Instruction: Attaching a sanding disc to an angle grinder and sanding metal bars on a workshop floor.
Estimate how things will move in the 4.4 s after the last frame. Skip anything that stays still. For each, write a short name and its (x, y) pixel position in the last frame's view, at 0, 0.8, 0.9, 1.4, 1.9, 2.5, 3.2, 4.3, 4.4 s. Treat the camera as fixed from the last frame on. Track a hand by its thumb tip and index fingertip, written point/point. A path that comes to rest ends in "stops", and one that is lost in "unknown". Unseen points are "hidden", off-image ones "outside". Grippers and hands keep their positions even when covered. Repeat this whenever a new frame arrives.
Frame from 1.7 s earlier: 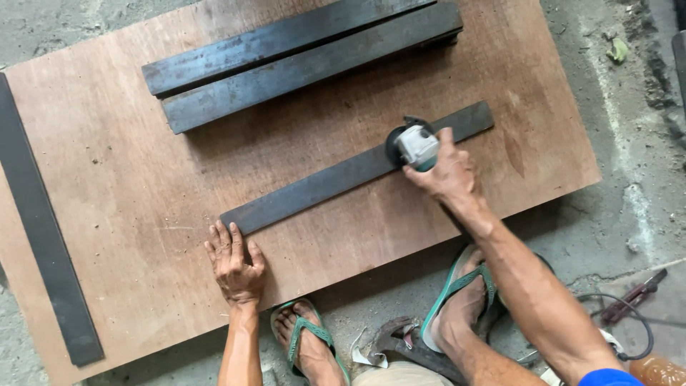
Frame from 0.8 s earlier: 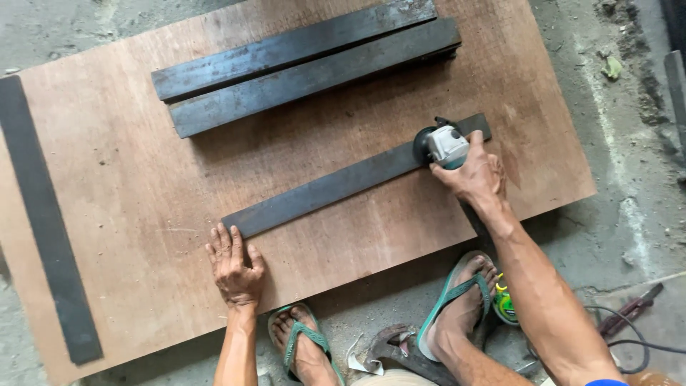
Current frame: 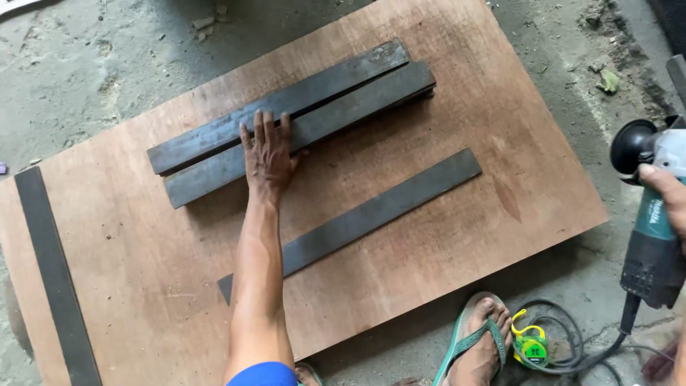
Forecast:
angle grinder: (660, 198) (685, 224) (660, 228) (471, 186) (465, 193) (445, 197) (488, 176) (466, 183) (476, 174)
stack of dark flat metal bars: (303, 133) (295, 112) (285, 117) stops
stack of dark flat metal bars: (279, 105) (268, 94) (259, 102) (266, 101) stops
left hand: (306, 150)/(285, 111) (305, 127)/(291, 85) (305, 130)/(285, 85) (246, 365)/(233, 318) (277, 301)/(244, 284) (261, 306)/(244, 285) (266, 304)/(248, 283) stops
right hand: (645, 167)/(635, 157) (508, 308)/(524, 306) (580, 257)/(611, 244) (455, 198)/(489, 169) (446, 205)/(481, 178) (434, 208)/(464, 184) (467, 188)/(506, 158) (450, 188)/(481, 164) (462, 183)/(494, 157)

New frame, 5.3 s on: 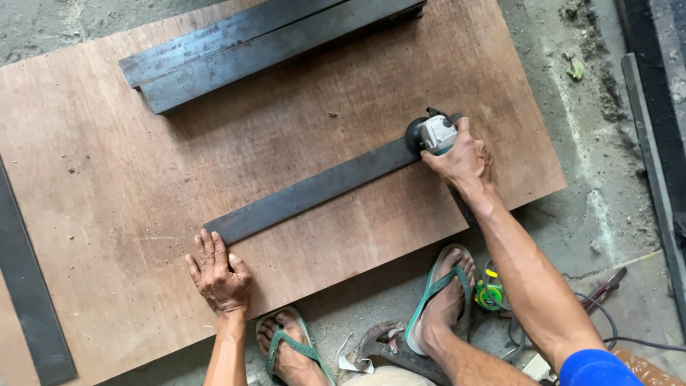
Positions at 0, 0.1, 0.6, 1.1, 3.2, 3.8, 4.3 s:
angle grinder: (441, 144) (445, 142) (460, 142) (442, 143) (566, 145) (563, 102) (492, 122)
left hand: (231, 257)/(217, 231) (231, 256)/(217, 231) (233, 256)/(218, 231) (230, 257)/(214, 230) (263, 234)/(245, 210) (253, 244)/(237, 219) (238, 265)/(228, 235)
right hand: (424, 153)/(455, 127) (429, 150)/(460, 126) (440, 148)/(473, 118) (427, 146)/(459, 126) (574, 127)/(624, 130) (521, 106)/(567, 45) (474, 136)/(507, 106)

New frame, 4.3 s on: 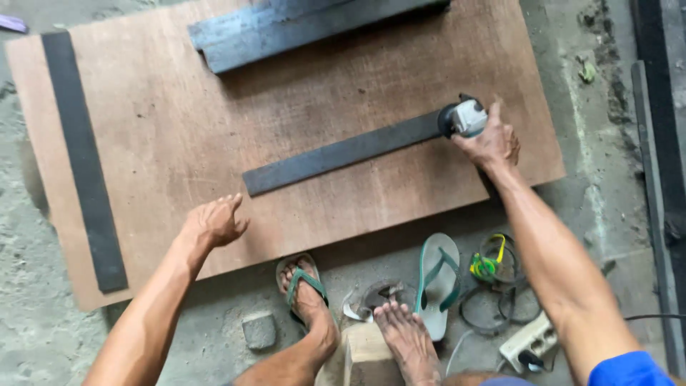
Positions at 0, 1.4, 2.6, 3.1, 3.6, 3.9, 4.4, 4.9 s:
angle grinder: (472, 128) (372, 150) (420, 141) (416, 143) (362, 165) (291, 179) (312, 188) (392, 166)
left hand: (244, 223)/(239, 198) (259, 222)/(250, 190) outside (289, 322)/(281, 311) (253, 375)/(240, 355) (285, 370)/(276, 350) (253, 368)/(247, 352) (249, 367)/(250, 353)
right hand: (454, 138)/(486, 116) (361, 160)/(383, 134) (407, 149)/(431, 130) (404, 154)/(433, 132) (352, 178)/(374, 154) (290, 188)/(303, 160) (311, 199)/(325, 171) (382, 173)/(406, 156)

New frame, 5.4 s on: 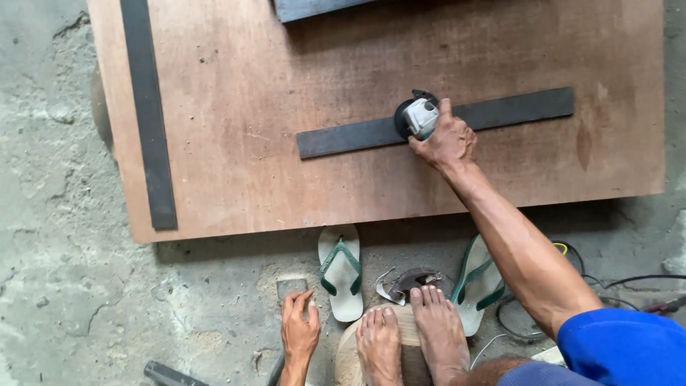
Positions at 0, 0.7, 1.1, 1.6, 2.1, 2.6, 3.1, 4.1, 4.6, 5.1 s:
angle grinder: (423, 125) (335, 138) (366, 150) (357, 136) (335, 135) (358, 137) (332, 151) (331, 156) (335, 140) (352, 136)
left hand: (312, 305)/(312, 292) (343, 243)/(343, 229) (412, 213)/(400, 199) (417, 196)/(415, 195) (382, 189)/(367, 181) (388, 202)/(377, 193) (359, 201)/(363, 195) (359, 204)/(361, 198) (380, 195)/(368, 190) (390, 199)/(380, 191)
right hand: (417, 137)/(444, 110) (331, 154)/(347, 116) (359, 164)/(376, 132) (340, 150)/(363, 116) (327, 152)/(350, 114) (346, 152)/(378, 117) (317, 169)/(347, 132) (317, 172)/(342, 135) (320, 158)/(347, 122) (339, 150)/(367, 118)

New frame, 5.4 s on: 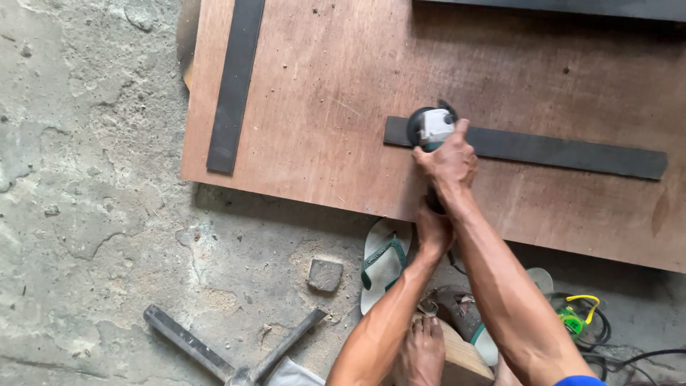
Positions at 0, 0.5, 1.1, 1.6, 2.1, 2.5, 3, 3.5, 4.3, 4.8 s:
angle grinder: (435, 137) (425, 142) (507, 162) (408, 137) (423, 134) (398, 133) (431, 144) (484, 163) (613, 187) (570, 158)
left hand: (456, 208)/(445, 198) (440, 206)/(436, 203) (499, 235)/(487, 223) (437, 200)/(425, 195) (448, 203)/(434, 198) (422, 187)/(428, 192) (446, 214)/(432, 205) (480, 231)/(474, 225) (456, 316)/(454, 313) (468, 361)/(465, 358)
right hand: (419, 149)/(459, 124) (411, 155)/(452, 127) (493, 166)/(533, 157) (394, 149)/(437, 119) (407, 147)/(448, 120) (384, 146)/(424, 115) (415, 153)/(459, 129) (468, 171)/(517, 154) (597, 190)/(643, 187) (560, 163)/(600, 155)

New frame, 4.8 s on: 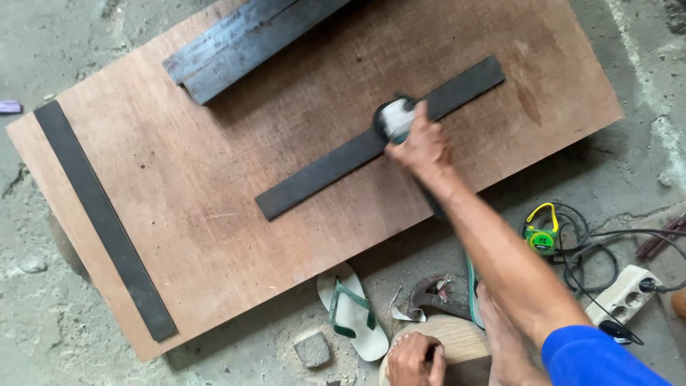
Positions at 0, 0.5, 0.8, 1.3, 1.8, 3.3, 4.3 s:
angle grinder: (402, 130) (500, 88) (479, 94) (338, 161) (283, 194) (479, 100) (264, 198)
left hand: (440, 350)/(437, 349) (431, 361)/(428, 358) (431, 359)/(430, 356) (423, 348)/(421, 343) (419, 351)/(418, 339) (418, 351)/(417, 346) (415, 344)/(413, 339)
right hand: (398, 138)/(419, 112) (485, 97)/(518, 68) (463, 102)/(495, 74) (338, 174)/(353, 134) (287, 209)/(291, 172) (465, 111)/(495, 75) (272, 215)/(273, 178)

